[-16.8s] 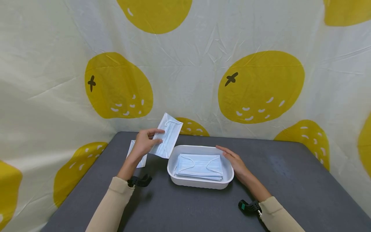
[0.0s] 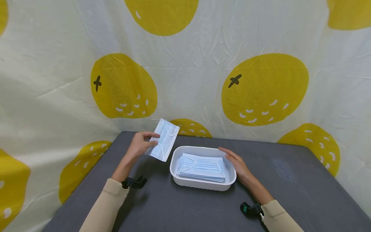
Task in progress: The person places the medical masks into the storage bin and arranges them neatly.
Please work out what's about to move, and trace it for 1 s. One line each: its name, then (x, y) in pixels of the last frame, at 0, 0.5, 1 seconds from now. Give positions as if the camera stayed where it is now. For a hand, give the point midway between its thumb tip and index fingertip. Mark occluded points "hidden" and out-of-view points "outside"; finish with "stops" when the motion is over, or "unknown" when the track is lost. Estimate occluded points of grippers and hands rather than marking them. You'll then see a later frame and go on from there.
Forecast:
light blue medical mask: (163, 140) (167, 141) (171, 143)
left hand: (161, 140) (165, 141) (169, 143)

